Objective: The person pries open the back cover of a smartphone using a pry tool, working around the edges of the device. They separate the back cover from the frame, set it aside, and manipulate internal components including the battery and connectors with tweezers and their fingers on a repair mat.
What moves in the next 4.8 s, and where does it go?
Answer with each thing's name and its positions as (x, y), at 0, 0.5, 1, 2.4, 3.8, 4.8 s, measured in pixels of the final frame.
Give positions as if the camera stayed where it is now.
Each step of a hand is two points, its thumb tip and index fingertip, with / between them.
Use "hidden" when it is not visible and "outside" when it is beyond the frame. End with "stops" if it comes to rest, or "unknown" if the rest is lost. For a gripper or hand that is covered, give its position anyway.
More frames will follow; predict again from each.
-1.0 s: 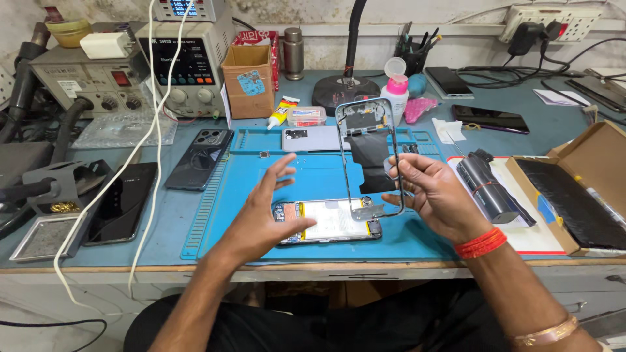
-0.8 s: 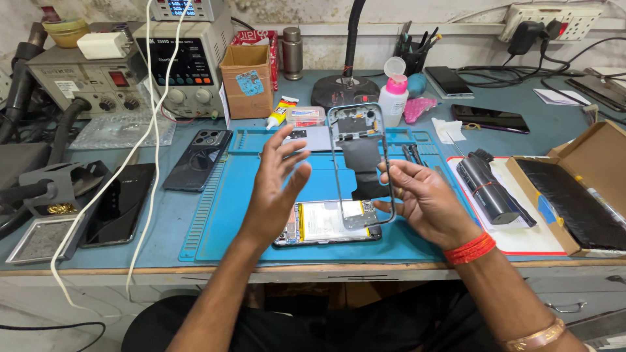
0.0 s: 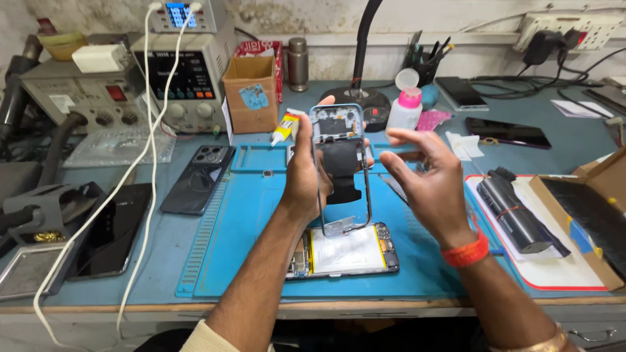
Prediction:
phone mid-frame with black film: (340, 168) (352, 177) (343, 183) (331, 169) (348, 173) (349, 171)
left hand: (299, 118)/(332, 100) (311, 126)/(351, 102) (312, 122)/(350, 103) (292, 116)/(323, 91) (309, 120)/(346, 93) (309, 121)/(344, 95)
right hand: (383, 158)/(390, 132) (366, 141)/(369, 136) (395, 131)/(388, 134) (441, 152)/(430, 158) (331, 178)/(332, 185) (342, 179)/(346, 189)

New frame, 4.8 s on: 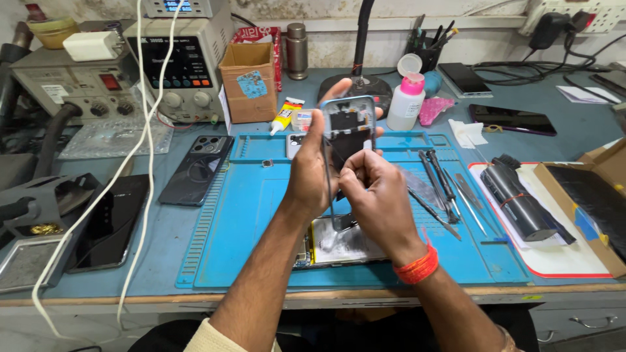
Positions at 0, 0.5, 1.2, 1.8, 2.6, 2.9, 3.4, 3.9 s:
phone mid-frame with black film: (351, 160) (340, 158) (344, 167) (347, 175) (349, 169) (346, 167) (346, 166) (341, 163)
thin black adhesive strip: hidden (345, 149) hidden hidden (356, 160) (383, 157) (425, 143) (437, 152)
left hand: (310, 109)/(345, 82) (291, 107)/(324, 77) (297, 104)/(341, 77) (318, 111)/(357, 88) (310, 108)/(350, 85) (301, 105)/(339, 79) (301, 105)/(338, 77) (295, 103)/(333, 74)
right hand: (344, 169)/(348, 179) (368, 166)/(371, 173) (422, 139)/(406, 134) (338, 145)/(337, 131) (361, 161)/(364, 163) (399, 150)/(394, 156) (455, 136)/(447, 146) (462, 139)/(447, 139)

